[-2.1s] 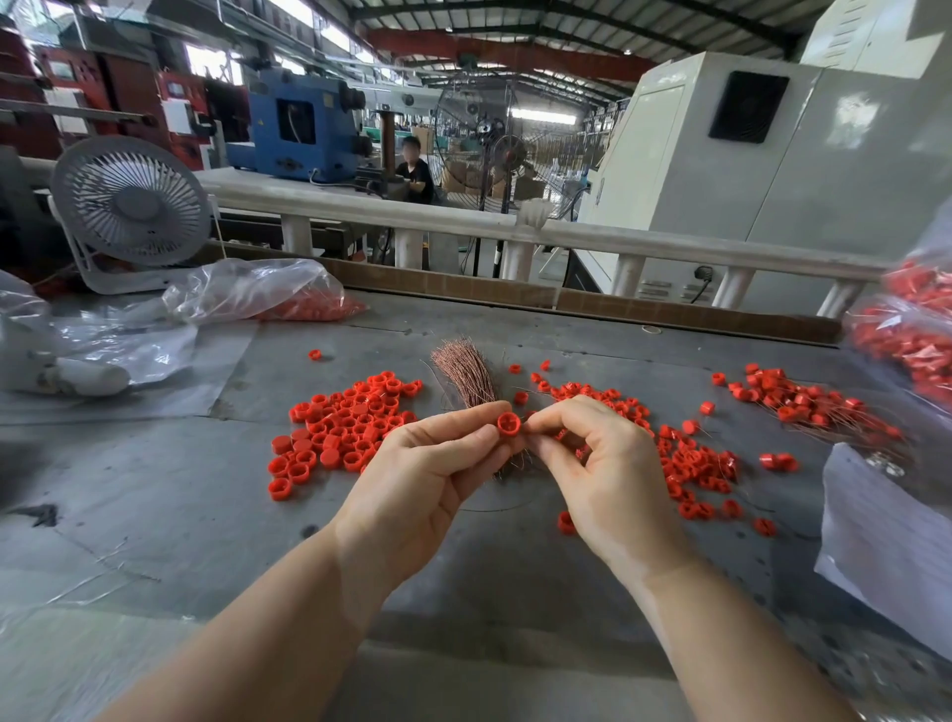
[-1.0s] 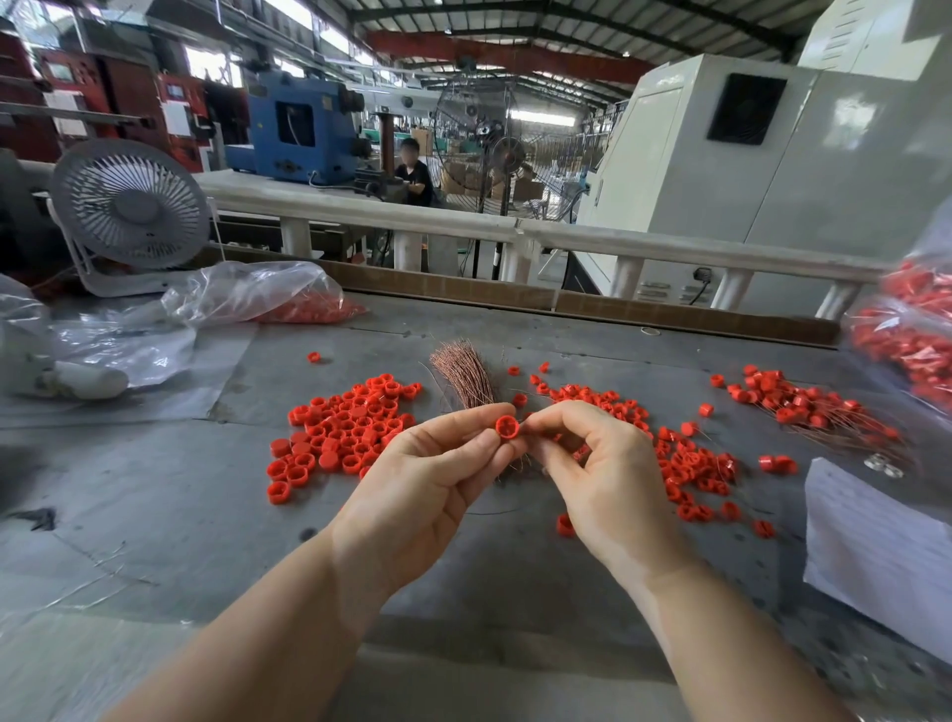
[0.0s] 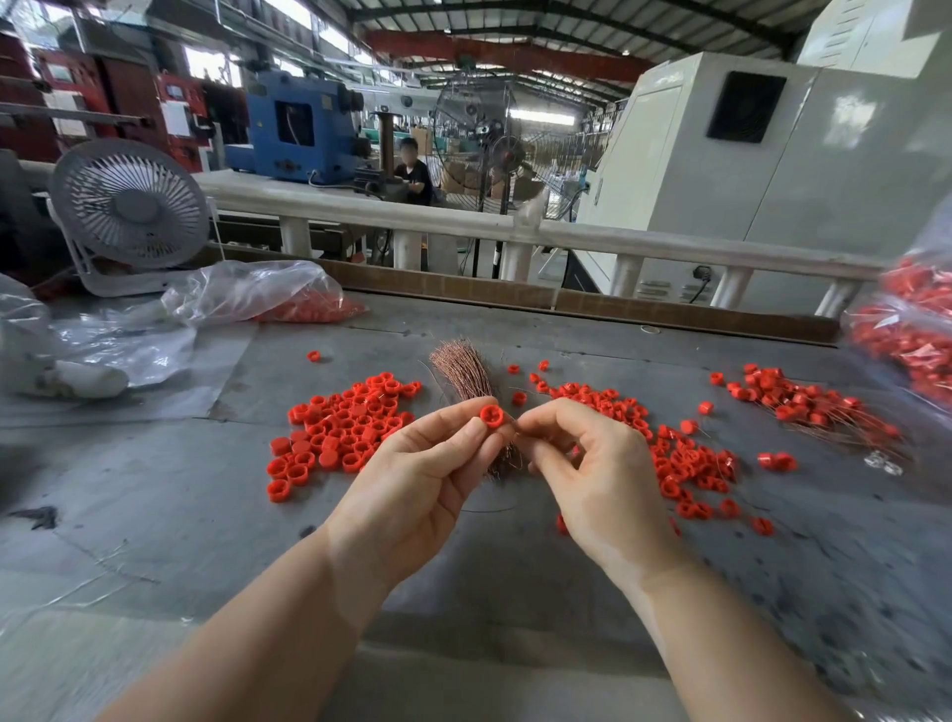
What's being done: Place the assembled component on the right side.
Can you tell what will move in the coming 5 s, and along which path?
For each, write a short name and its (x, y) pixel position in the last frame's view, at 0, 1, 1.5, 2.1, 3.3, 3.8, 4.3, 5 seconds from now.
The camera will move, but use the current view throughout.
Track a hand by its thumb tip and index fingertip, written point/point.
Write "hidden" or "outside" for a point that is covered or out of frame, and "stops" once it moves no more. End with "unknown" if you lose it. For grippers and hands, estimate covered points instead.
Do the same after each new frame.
red plastic cap: (491, 415) (497, 422) (486, 416) (486, 418) (498, 430) (500, 429) stops
thin copper wire: (510, 426) (516, 426) (505, 423) (518, 427) (526, 438) (529, 438) stops
left hand: (483, 432)/(503, 404) (491, 435)/(508, 408) (481, 427)/(497, 402) (484, 426)/(495, 408) (491, 439)/(506, 420) (497, 438)/(512, 417) (500, 439)/(516, 419) (503, 441)/(518, 424)
right hand: (519, 436)/(506, 432) (529, 437)/(512, 429) (515, 439)/(494, 429) (613, 406)/(594, 400) (642, 445)/(606, 417) (639, 448)/(614, 424) (639, 447)/(613, 420) (642, 450)/(616, 441)

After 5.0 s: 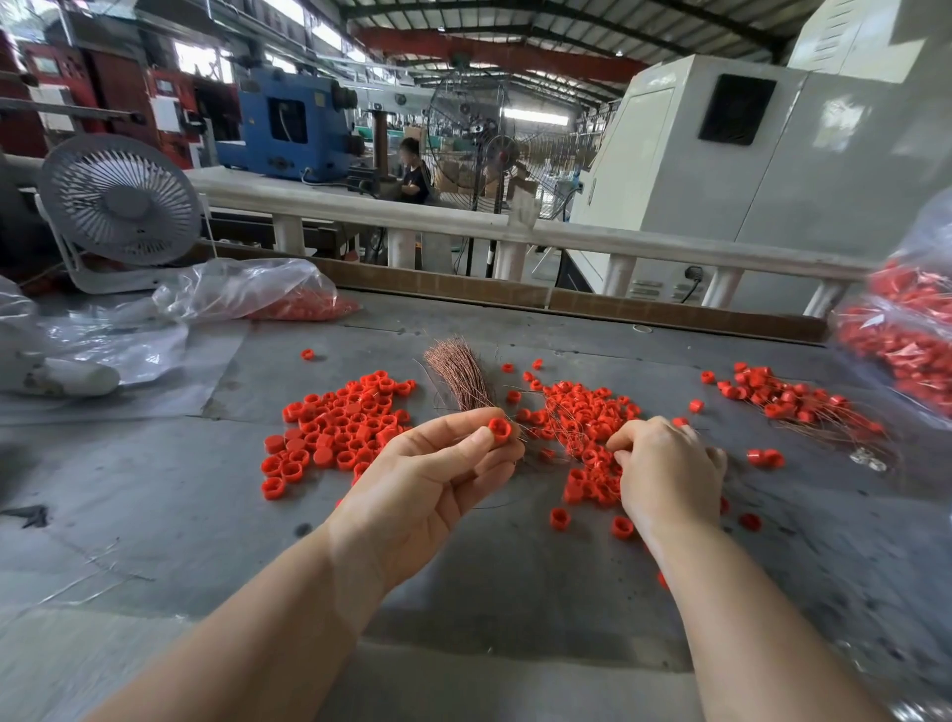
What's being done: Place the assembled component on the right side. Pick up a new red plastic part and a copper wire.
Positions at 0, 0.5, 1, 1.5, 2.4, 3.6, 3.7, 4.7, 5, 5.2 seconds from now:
small red plastic insert: hidden hidden (536, 435) (522, 420) (521, 410) (510, 414) (508, 413) (499, 419) stops
right hand: (633, 447)/(608, 439) (607, 419)/(585, 403) (537, 430)/(529, 423) (515, 431)/(516, 408) (524, 426)/(516, 407) (506, 420)/(507, 409) (505, 418)/(505, 409) (500, 427)/(495, 424) stops

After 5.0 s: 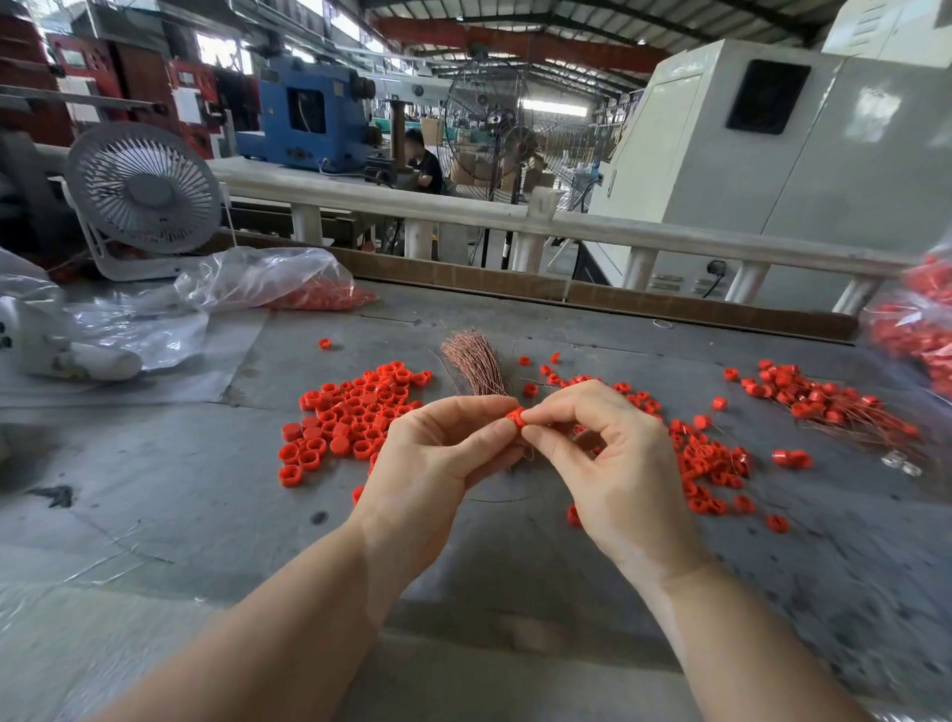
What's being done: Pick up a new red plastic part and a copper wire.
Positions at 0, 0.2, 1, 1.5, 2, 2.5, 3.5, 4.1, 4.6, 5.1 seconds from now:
left hand: (513, 431)/(522, 406) (513, 432)/(525, 409) (517, 441)/(525, 419) (509, 430)/(525, 410) (511, 434)/(523, 408) (513, 430)/(520, 398) (504, 430)/(515, 413) (510, 430)/(525, 420) (514, 438)/(536, 426) (519, 429)/(511, 436)
right hand: (522, 424)/(517, 422) (525, 425)/(519, 425) (522, 435)/(519, 432) (525, 427)/(517, 426) (520, 428)/(515, 426) (522, 423)/(516, 418) (518, 424)/(508, 424) (503, 439)/(512, 425) (527, 430)/(529, 433) (510, 437)/(513, 440)

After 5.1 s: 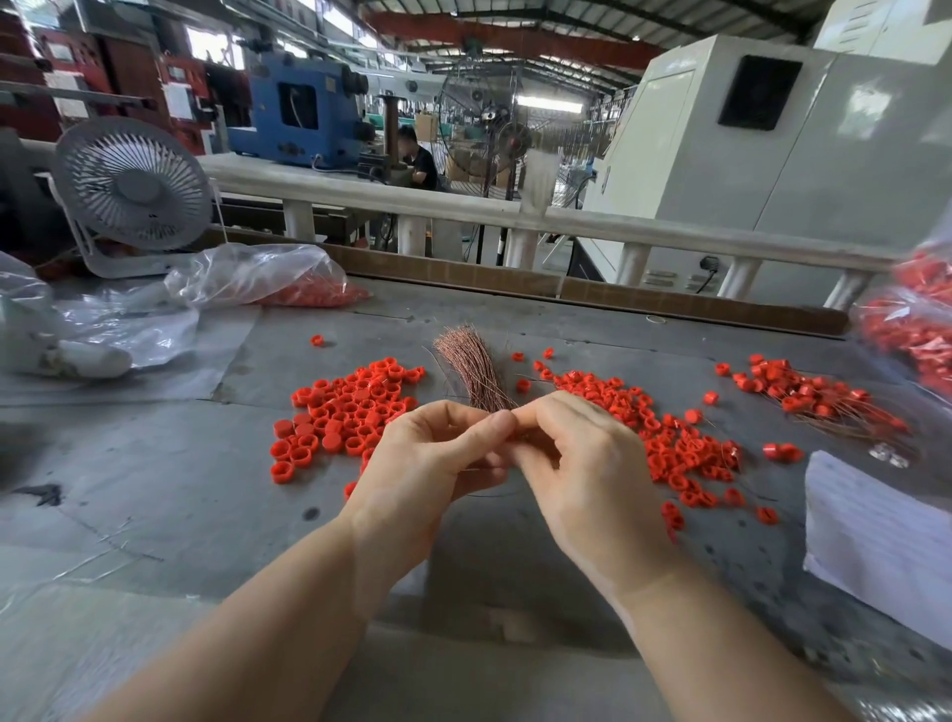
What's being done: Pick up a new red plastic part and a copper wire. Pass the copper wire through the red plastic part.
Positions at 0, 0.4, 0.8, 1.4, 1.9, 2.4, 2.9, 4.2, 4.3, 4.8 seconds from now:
red plastic cap: (515, 424) (507, 425) (516, 422) (510, 420) (505, 418) (514, 419) (515, 419) (523, 408) (520, 409) (525, 402)
left hand: (514, 426)/(506, 432) (508, 437)/(514, 419) (512, 431)/(522, 412) (511, 439)/(514, 423) (521, 429)/(509, 405) (527, 437)/(524, 403) (527, 432)/(522, 409) (517, 411)/(552, 424) (517, 413)/(547, 425) (514, 421)/(535, 430)
right hand: (505, 434)/(508, 436) (507, 433)/(510, 419) (509, 433)/(507, 421) (485, 441)/(479, 418) (508, 404)/(480, 401) (527, 415)/(491, 396) (527, 403)/(493, 400) (514, 415)/(517, 409) (513, 416)/(512, 414) (497, 433)/(501, 422)

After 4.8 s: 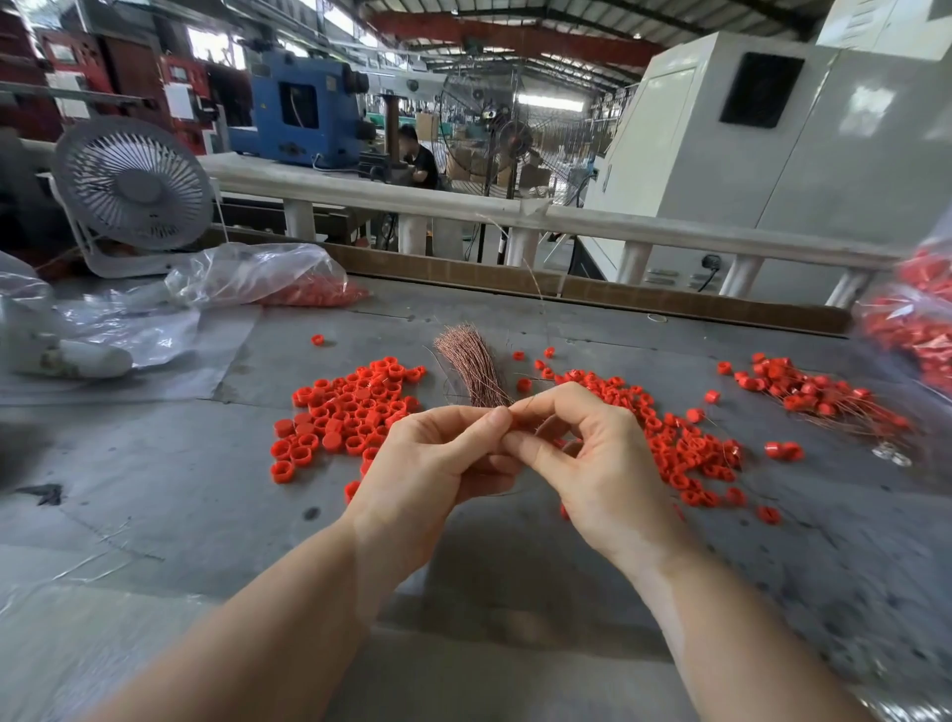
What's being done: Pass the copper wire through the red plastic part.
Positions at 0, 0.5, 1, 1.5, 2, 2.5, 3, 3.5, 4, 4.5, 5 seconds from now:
red plastic cap: (522, 401) (526, 395) (530, 390) (699, 398) hidden hidden hidden hidden hidden hidden hidden
thin copper wire: hidden (503, 420) (578, 386) hidden hidden hidden hidden hidden hidden hidden hidden
left hand: (511, 419)/(532, 428) (494, 415)/(492, 411) (482, 409)/(478, 400) (487, 418)/(488, 414) (489, 424)/(487, 416) (444, 407)/(442, 402) (441, 427)/(449, 397) (462, 436)/(454, 408) (469, 437)/(456, 417) (465, 432)/(460, 410) (462, 425)/(452, 419)
right hand: (494, 432)/(497, 421) (504, 414)/(500, 426) (618, 370)/(601, 374) (824, 464)/(771, 442) (730, 405)/(734, 399) (582, 422)/(562, 412) (554, 436)/(532, 424) (619, 417)/(596, 411) (590, 431)/(568, 399) (595, 419)/(577, 410) (598, 402)/(602, 386)

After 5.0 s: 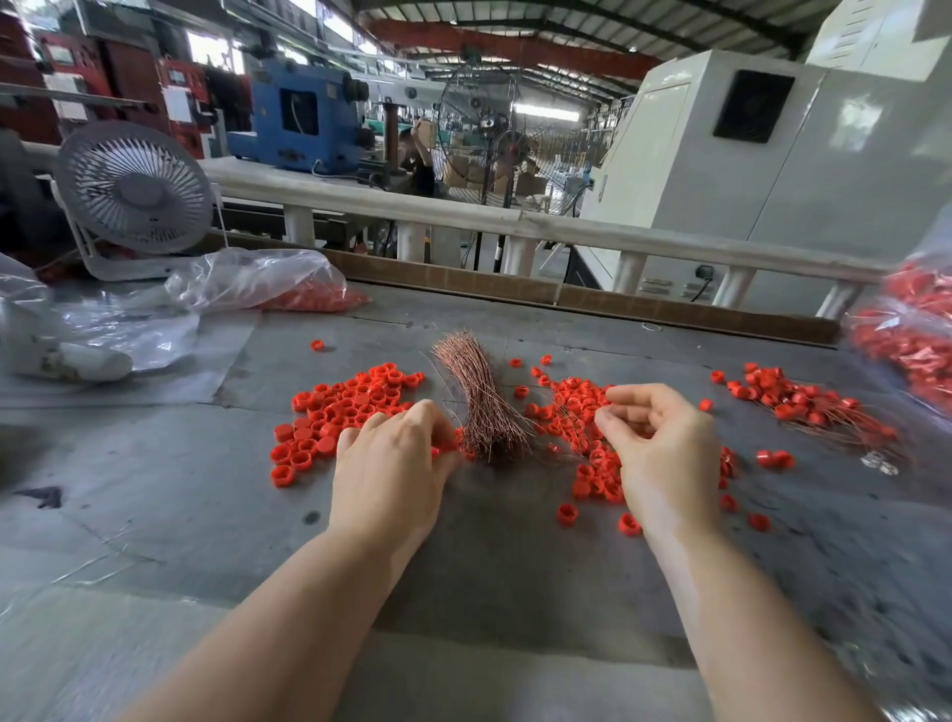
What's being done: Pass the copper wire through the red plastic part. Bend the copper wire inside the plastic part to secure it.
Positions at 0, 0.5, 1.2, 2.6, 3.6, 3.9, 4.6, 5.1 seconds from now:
thin copper wire: (583, 417) (575, 414) (549, 440) (518, 406) (542, 395) (546, 406) (565, 423) (564, 444)
left hand: (462, 432)/(453, 426) (494, 437)/(510, 419) (523, 451)/(537, 440) (458, 403)/(468, 404) (470, 411)/(478, 416) (463, 419)/(470, 438) (489, 437)/(489, 458) (502, 453)/(510, 474)
right hand: (598, 411)/(601, 394) (597, 390)/(617, 362) (561, 402)/(572, 386) (576, 410)/(573, 411) (612, 388)/(616, 382) (623, 387)/(629, 386) (644, 383)/(651, 381) (666, 373)/(655, 380)

